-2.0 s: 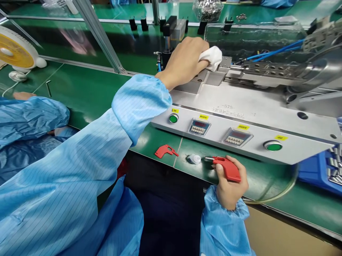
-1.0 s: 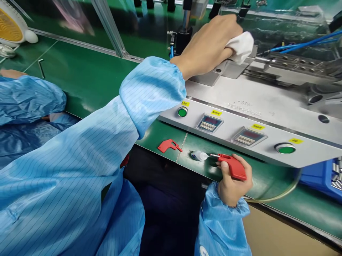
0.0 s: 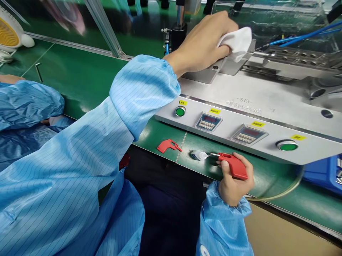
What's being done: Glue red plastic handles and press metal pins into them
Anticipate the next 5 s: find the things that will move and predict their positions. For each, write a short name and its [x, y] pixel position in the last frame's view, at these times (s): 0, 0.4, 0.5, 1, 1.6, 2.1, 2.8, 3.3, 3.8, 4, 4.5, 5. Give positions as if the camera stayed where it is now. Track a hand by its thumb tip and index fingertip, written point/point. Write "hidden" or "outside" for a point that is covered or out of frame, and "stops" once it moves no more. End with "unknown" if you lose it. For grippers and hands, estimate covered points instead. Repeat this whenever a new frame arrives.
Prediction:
white wiping cloth: [239, 42] [240, 41] [240, 41] [237, 36] [236, 38] [236, 37] [236, 30] [236, 35] stops
left hand: [219, 45]/[219, 56] [222, 46]/[221, 52] [221, 45]/[221, 51] [218, 41]/[225, 41] [219, 41]/[221, 46] [218, 40]/[221, 45] [214, 31]/[221, 35] [216, 38]/[222, 42] [219, 41]/[221, 43] [218, 44]/[222, 44] [214, 38]/[222, 40] [216, 38]/[222, 42]

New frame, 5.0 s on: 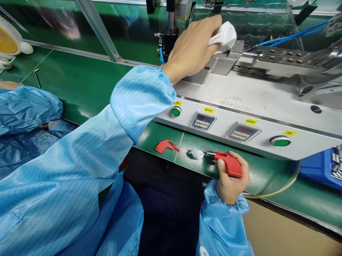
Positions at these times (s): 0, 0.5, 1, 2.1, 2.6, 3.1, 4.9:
left hand: [207, 41]/[213, 44] [207, 43]/[213, 49] [207, 42]/[210, 46] [208, 42]/[208, 52] [212, 43]/[210, 48] unknown

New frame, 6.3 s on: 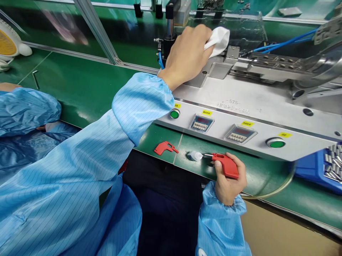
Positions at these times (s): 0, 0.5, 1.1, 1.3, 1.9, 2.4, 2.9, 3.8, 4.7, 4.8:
white wiping cloth: [219, 41] [222, 43] [220, 37] [214, 27] outside [130, 110] [123, 108] [130, 107] [179, 183] [169, 176]
red plastic handle with metal pin: [226, 165] [226, 165] [230, 165] [231, 166] [231, 169] [238, 171] [247, 183] [217, 193] [189, 208] [176, 207]
left hand: [209, 45]/[204, 55] [211, 47]/[208, 58] [219, 41]/[203, 58] [228, 13]/[203, 48] outside/[178, 17] [126, 110]/[125, 103] [165, 153]/[171, 153] [125, 110]/[126, 112] [177, 173]/[177, 177] [176, 157]/[170, 167]
right hand: [215, 158]/[224, 153] [215, 158]/[224, 153] [220, 159]/[226, 151] [221, 161]/[227, 153] [223, 162]/[226, 154] [230, 165]/[231, 155] [231, 170]/[239, 163] [201, 178]/[214, 177] [180, 185]/[176, 185] [175, 185]/[172, 189]

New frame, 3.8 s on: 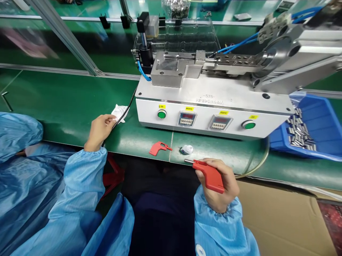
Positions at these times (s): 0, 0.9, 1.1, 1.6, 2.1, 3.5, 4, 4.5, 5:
white wiping cloth: [119, 114] [175, 170] [166, 168] [171, 168] [126, 142] [133, 133] stops
red plastic handle with metal pin: [209, 176] [181, 193] [171, 196] [181, 185] [173, 200] [207, 174] [125, 140] hidden hidden
left hand: [114, 118]/[115, 119] [172, 165]/[174, 170] [169, 151]/[166, 162] [167, 173]/[168, 178] [113, 131]/[116, 147] [131, 124]/[131, 119] [125, 136]/[127, 132] unknown
right hand: [194, 167]/[205, 162] [177, 176]/[173, 176] [172, 178]/[171, 181] [174, 177]/[174, 173] [179, 184]/[172, 186] [194, 167]/[188, 168] [164, 169]/[160, 162] [195, 168]/[191, 170] [212, 165]/[206, 163]

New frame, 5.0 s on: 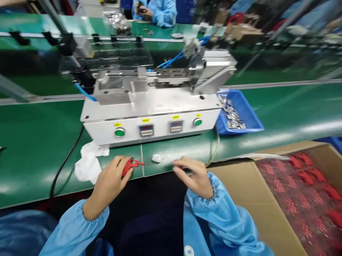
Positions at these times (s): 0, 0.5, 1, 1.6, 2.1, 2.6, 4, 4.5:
red plastic handle: [130, 166] [126, 176] [124, 169] [127, 165] [127, 160] [129, 159] [120, 75] [114, 81]
small metal pin: hidden hidden [255, 107] [237, 75] [136, 67] [131, 70] [137, 72] [137, 72]
left hand: [132, 167]/[131, 157] [126, 176]/[126, 168] [125, 170]/[126, 163] [129, 165]/[131, 159] [127, 161]/[130, 153] [127, 159]/[130, 152] [117, 70]/[117, 73] [121, 126]/[123, 125]
right hand: [177, 163]/[172, 163] [229, 106]/[232, 113] [243, 106]/[253, 104] [241, 64]/[238, 65] [133, 65]/[126, 68] [134, 70]/[126, 69] [214, 127]/[203, 122] [203, 118]/[197, 115]

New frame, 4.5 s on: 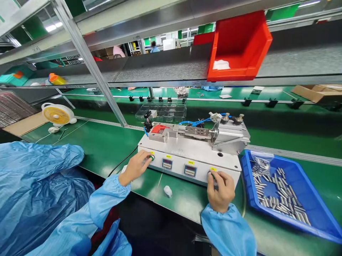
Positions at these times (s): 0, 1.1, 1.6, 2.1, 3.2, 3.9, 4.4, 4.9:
small white glue bottle: [168, 191] [168, 191] [168, 191] [168, 191] [173, 186] [177, 191] stops
left hand: [149, 156]/[151, 155] [149, 194]/[149, 195] unknown
right hand: [211, 173]/[207, 169] [224, 255]/[219, 243] unknown

